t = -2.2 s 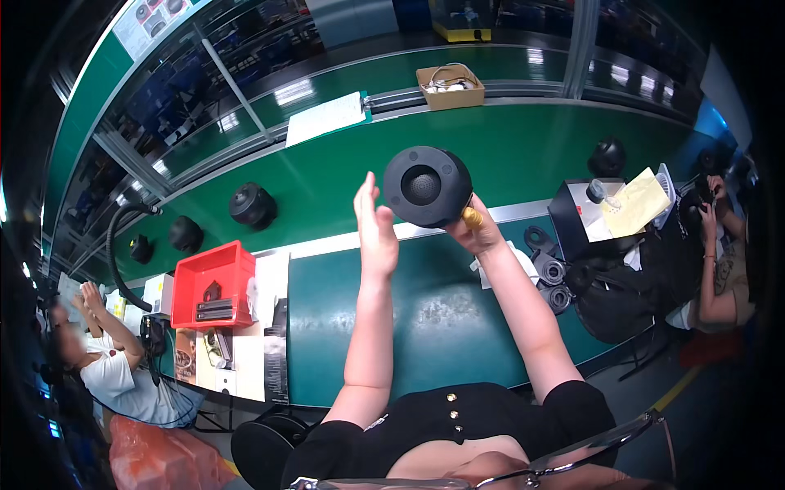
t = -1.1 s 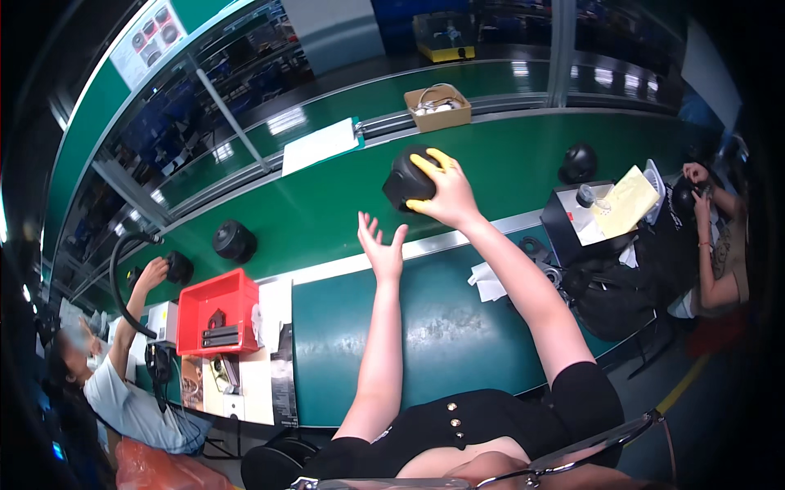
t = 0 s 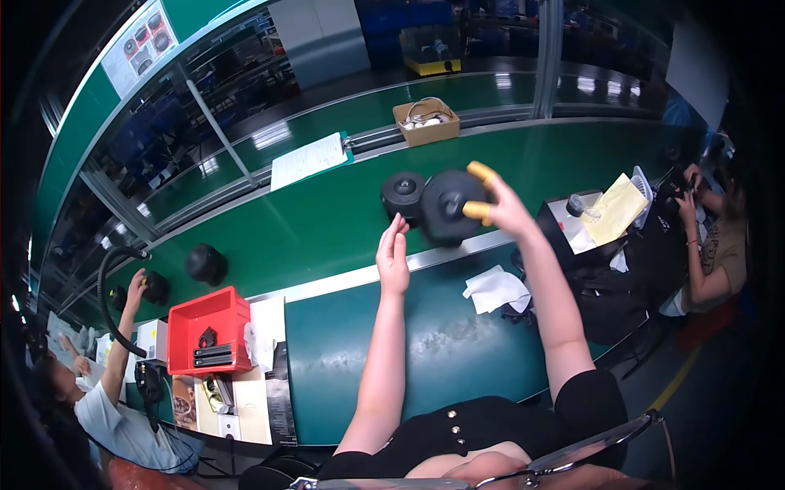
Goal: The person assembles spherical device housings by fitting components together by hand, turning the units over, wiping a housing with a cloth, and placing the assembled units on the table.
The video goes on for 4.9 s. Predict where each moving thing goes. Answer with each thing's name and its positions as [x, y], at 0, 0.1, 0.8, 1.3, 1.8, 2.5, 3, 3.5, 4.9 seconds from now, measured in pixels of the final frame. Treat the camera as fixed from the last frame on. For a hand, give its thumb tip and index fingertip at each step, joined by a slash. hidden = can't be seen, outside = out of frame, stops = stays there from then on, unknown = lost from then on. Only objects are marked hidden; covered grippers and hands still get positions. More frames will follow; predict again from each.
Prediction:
black spherical device with stand: [454, 206] [429, 238] [443, 213] [433, 216] [434, 236] [421, 217] [429, 235] [434, 236] [472, 178]
left hand: [404, 234]/[401, 218] [375, 236]/[393, 216] [358, 233]/[376, 214] [373, 235]/[393, 218] [410, 246]/[394, 213] [387, 230]/[379, 212] [462, 263]/[359, 211] [469, 268]/[361, 215] [322, 234]/[340, 235]
right hand: [466, 212]/[473, 169] [447, 229]/[440, 207] [445, 243]/[456, 232] [438, 244]/[459, 224] [436, 276]/[429, 213] [448, 249]/[453, 197] [446, 262]/[438, 203] [448, 266]/[438, 204] [478, 192]/[469, 160]

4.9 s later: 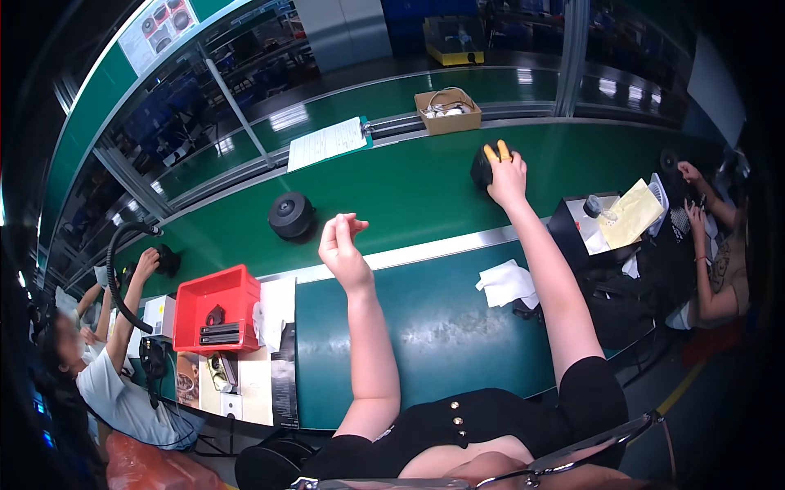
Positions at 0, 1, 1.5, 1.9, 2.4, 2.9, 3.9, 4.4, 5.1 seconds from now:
black spherical device with stand: [488, 169] [521, 209] stops
left hand: [334, 218]/[353, 219] [509, 285]/[503, 275] [499, 281]/[494, 274] [495, 288]/[489, 279] [492, 291]/[485, 281] [495, 295]/[489, 286] [506, 294]/[497, 287] [498, 291]/[488, 291] [498, 293]/[487, 294]
right hand: [493, 185]/[485, 152] [419, 276]/[417, 264] [408, 274]/[408, 260] [402, 282]/[404, 268] [399, 287]/[402, 271] [416, 298]/[421, 280] [422, 284]/[423, 274] stops

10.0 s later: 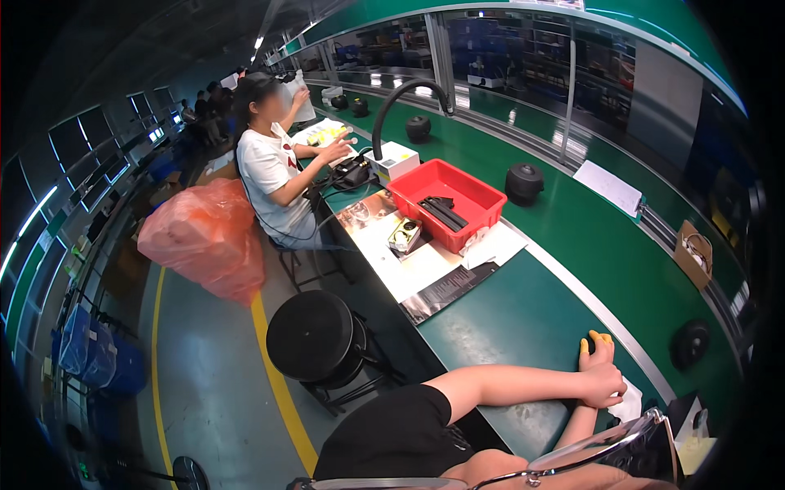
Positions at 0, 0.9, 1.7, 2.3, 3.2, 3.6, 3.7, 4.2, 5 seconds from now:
black spherical device with stand: [691, 344] [691, 344] [667, 313] [675, 305] [685, 314] [719, 322] [709, 317] [704, 307] [706, 304]
left hand: [617, 403]/[612, 396] [617, 394]/[621, 388] [615, 314]/[613, 292] [608, 252]/[625, 264] [628, 280]/[644, 295] [637, 326]/[642, 279] [636, 320]/[638, 279] [631, 293]/[639, 281] [631, 304]/[612, 304]
right hand: [589, 344]/[596, 335] [586, 339]/[599, 331] [665, 314]/[662, 308] [657, 335]/[660, 329] [640, 340]/[672, 320] [640, 333]/[676, 317] [657, 334]/[677, 316] [650, 344]/[666, 313] [618, 350]/[658, 306]

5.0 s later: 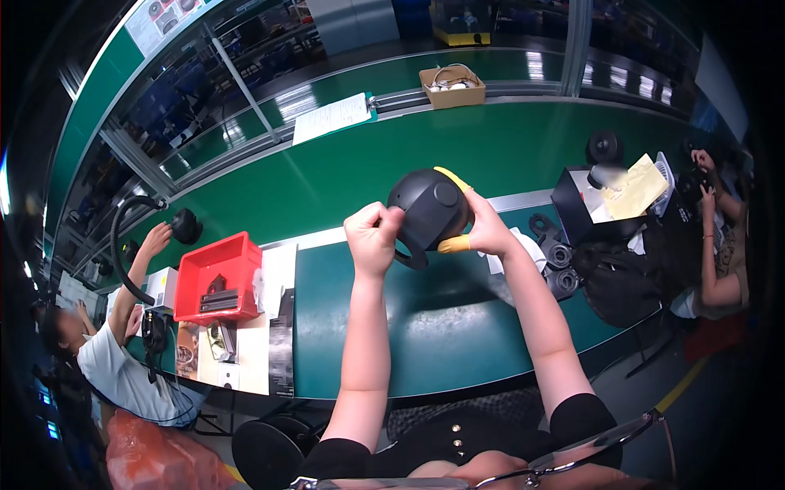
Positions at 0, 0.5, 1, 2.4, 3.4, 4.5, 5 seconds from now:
black spherical device with stand: [427, 213] [417, 216] [427, 204] [425, 208] [414, 216] [380, 164] [380, 164]
black spherical device with stand: [604, 148] [604, 148] [604, 148] [604, 148] [604, 148] [515, 164] [411, 215]
left hand: [406, 211]/[393, 228] [396, 198]/[384, 224] [449, 242]/[391, 171] [380, 215]/[365, 184] [428, 280]/[398, 181] [387, 209]/[382, 205] [359, 196]/[388, 188]
right hand: [443, 249]/[441, 174] [435, 247]/[427, 189] [453, 230]/[447, 170] [455, 235]/[434, 192] [454, 226]/[438, 181] [519, 157]/[537, 137] [454, 183]/[436, 193]

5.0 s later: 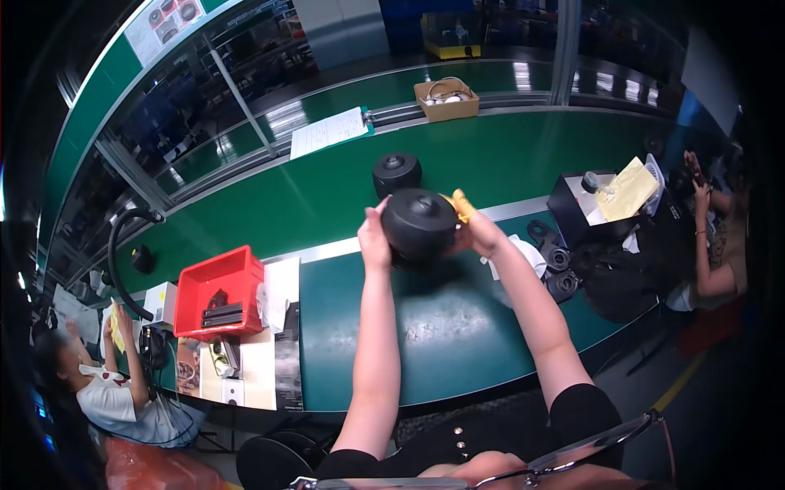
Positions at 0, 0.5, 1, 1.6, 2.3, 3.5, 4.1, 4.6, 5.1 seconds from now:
black spherical device with stand: [421, 224] [386, 212] [414, 218] [431, 235] [442, 210] [434, 233] [438, 195] [399, 200] [405, 200]
white wiping cloth: [521, 257] [521, 257] [521, 257] [521, 257] [521, 257] [521, 257] [521, 257] [521, 257] [498, 263]
left hand: [363, 208]/[390, 200] [333, 213]/[360, 198] [379, 207]/[406, 195] [371, 211]/[395, 208] [405, 208]/[413, 197] [416, 211]/[412, 227] [385, 201]/[395, 191] [361, 204]/[370, 206] [364, 205]/[374, 206]
right hand: [456, 193]/[438, 204] [480, 232]/[488, 219] [443, 246]/[453, 187] [448, 270]/[440, 191] [490, 209]/[464, 173] [462, 238]/[443, 195] [448, 228]/[470, 174] [506, 251]/[503, 225] [514, 249]/[512, 245]

